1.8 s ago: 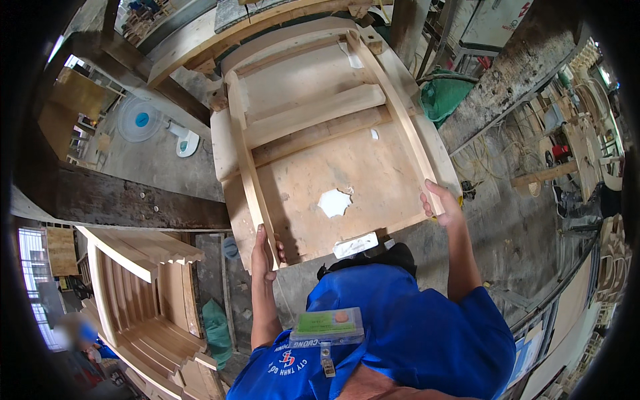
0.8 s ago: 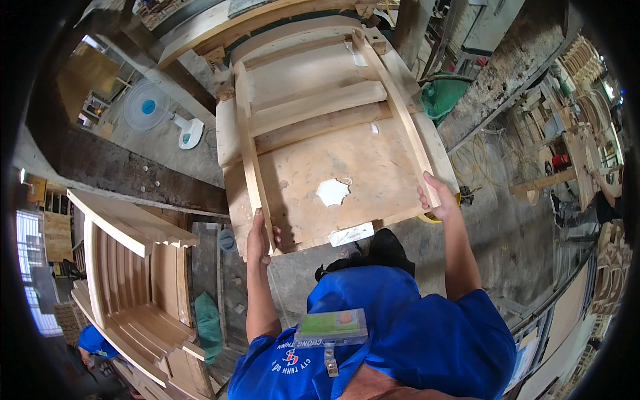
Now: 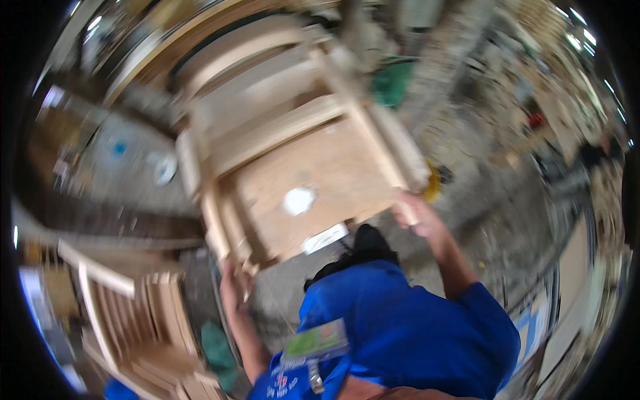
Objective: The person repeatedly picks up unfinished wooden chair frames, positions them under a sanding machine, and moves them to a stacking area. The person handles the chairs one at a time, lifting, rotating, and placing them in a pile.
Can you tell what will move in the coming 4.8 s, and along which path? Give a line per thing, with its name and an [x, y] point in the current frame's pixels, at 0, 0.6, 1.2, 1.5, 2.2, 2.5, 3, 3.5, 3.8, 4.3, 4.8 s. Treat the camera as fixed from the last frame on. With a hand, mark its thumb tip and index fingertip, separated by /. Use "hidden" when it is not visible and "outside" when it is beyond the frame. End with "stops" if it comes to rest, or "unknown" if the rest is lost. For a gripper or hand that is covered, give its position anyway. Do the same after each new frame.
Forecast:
wooden chair frame with curved backrest: [278, 134] [284, 162] [301, 191] [309, 189] [301, 189] [302, 186] stops
small white wad of cloth: hidden hidden hidden hidden hidden hidden hidden [305, 188] [300, 171] [334, 135] [325, 116]
left hand: [226, 261]/[241, 262] [243, 297]/[256, 298] [282, 210]/[276, 209] [289, 178]/[287, 178] [300, 217]/[295, 213] [298, 225]/[298, 215] [296, 214]/[297, 214] [302, 198]/[300, 190] [298, 173]/[299, 168] [310, 142]/[305, 135] [322, 116]/[325, 113]
right hand: [398, 191]/[393, 199] [404, 224]/[395, 224] [400, 263]/[404, 259] [401, 251]/[411, 234] [405, 236]/[417, 229] [390, 224]/[403, 205] [303, 219]/[302, 209] [319, 194]/[321, 190] [318, 163]/[320, 161] [338, 136]/[335, 135] [341, 133]/[341, 120]

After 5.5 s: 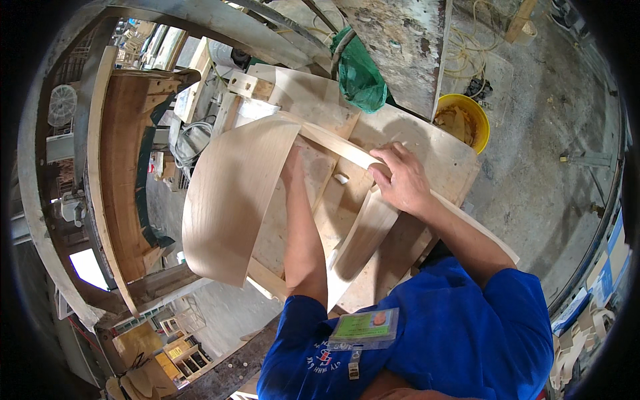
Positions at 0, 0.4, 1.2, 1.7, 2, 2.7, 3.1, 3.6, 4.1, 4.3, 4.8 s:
wooden chair frame with curved backrest: [364, 234] [363, 232] [371, 220] [355, 236] [351, 237] [484, 270] [576, 201] [598, 92] hidden hidden hidden
left hand: [288, 135]/[283, 131] [276, 131]/[272, 130] [342, 119]/[337, 106] [308, 308]/[315, 311] [313, 308]/[332, 304] [422, 360]/[430, 342] [479, 323]/[479, 285] [556, 134]/[549, 139] [530, 17]/[520, 21] outside unknown
right hand: [375, 172]/[376, 152] [376, 170]/[377, 152] [374, 165]/[380, 150] [453, 223]/[459, 202] [463, 224]/[468, 206] [567, 235]/[565, 217] [603, 224]/[604, 213] [622, 181]/[622, 178] [610, 101]/[609, 103] unknown

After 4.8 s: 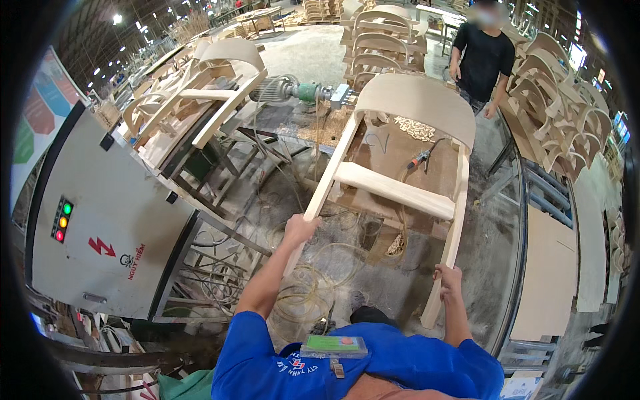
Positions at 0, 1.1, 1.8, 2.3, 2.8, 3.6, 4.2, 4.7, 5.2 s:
wooden chair frame with curved backrest: [395, 190] [404, 174] [395, 165] [397, 164] [397, 177] hidden hidden hidden hidden
left hand: [321, 220]/[313, 228] [346, 192]/[335, 195] [337, 193]/[325, 200] [343, 187]/[330, 184] [336, 367]/[334, 366] outside outside outside outside
right hand: [438, 264]/[440, 264] [448, 242]/[447, 244] [446, 225]/[448, 227] [454, 158]/[451, 177] [393, 231]/[395, 217] outside outside outside outside

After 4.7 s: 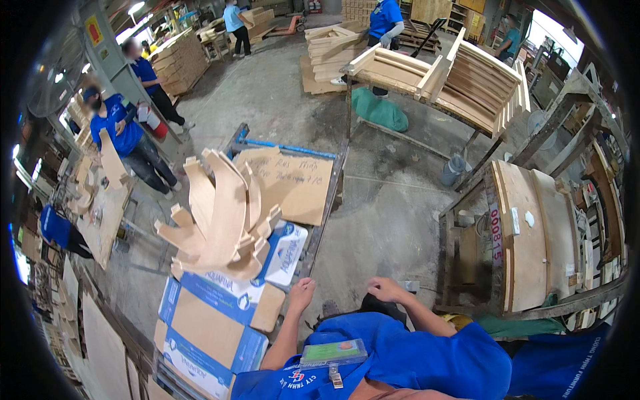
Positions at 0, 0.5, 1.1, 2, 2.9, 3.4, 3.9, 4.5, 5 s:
H-shaped wooden chair frame: [492, 61] [492, 61] [492, 61] [496, 67] [490, 65] [489, 59] [464, 126] [486, 191] [521, 227]
left hand: [315, 280]/[311, 277] [369, 215]/[364, 218] [392, 157]/[385, 160] [427, 68]/[426, 70] [446, 60]/[443, 60] [422, 51]/[420, 47] [418, 91]/[419, 87] [447, 140]/[447, 138] [490, 180]/[486, 178]
right hand: [368, 290]/[367, 283] [408, 242]/[410, 243] [432, 175]/[431, 177] [515, 119]/[519, 120] [523, 127]/[527, 130] [502, 131]/[516, 136] [464, 185]/[461, 193] [460, 250]/[455, 257] [499, 275]/[494, 284]

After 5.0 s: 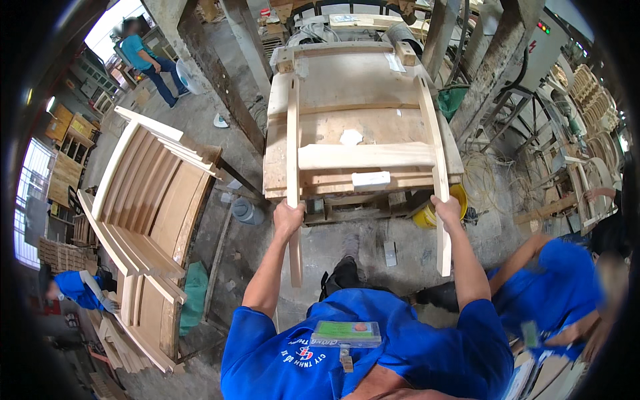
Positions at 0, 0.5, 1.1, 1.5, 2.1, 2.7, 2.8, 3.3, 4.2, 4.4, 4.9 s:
H-shaped wooden chair frame: [366, 156] [369, 167] [372, 169] [381, 154] [400, 162] [370, 166] stops
curved wooden backrest panel: outside outside outside outside outside hidden hidden [582, 309] [376, 48] [364, 58] [367, 77]
left hand: [301, 206]/[294, 208] [308, 216]/[293, 210] [390, 179]/[386, 159] [386, 166]/[381, 150] [426, 209]/[422, 198] [484, 305]/[491, 300] [481, 327]/[493, 318] [523, 278]/[538, 245] [298, 82]/[292, 62] [292, 77]/[288, 65] [299, 84]/[291, 72]
right hand: [430, 197]/[435, 199] [434, 226]/[440, 226] [427, 271]/[437, 270] [442, 322]/[446, 328] outside unknown

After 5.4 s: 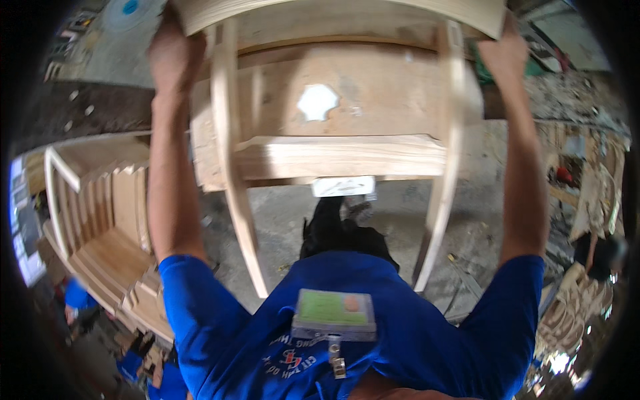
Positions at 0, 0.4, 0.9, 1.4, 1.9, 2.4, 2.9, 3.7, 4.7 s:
H-shaped wooden chair frame: [340, 157] [340, 157] [340, 157] [340, 157] [340, 157] [340, 157] [340, 157] [340, 157] [348, 58]
curved wooden backrest panel: [345, 3] outside [343, 5] outside [343, 7] [345, 11] [404, 10] outside hidden
left hand: [189, 22]/[177, 4] [195, 18]/outside [201, 24]/outside [197, 15]/[190, 0] [207, 22]/[194, 3] [202, 24]/[191, 4] [202, 26]/[190, 3] [209, 33]/[195, 12] [246, 209]/[257, 214]
right hand: [485, 26]/[493, 4] [475, 15]/[481, 4] [480, 37]/[488, 18] [483, 29]/[490, 8] [473, 29]/[483, 12] [470, 35]/[479, 16] [469, 33]/[479, 14] outside [459, 189]/[451, 194]

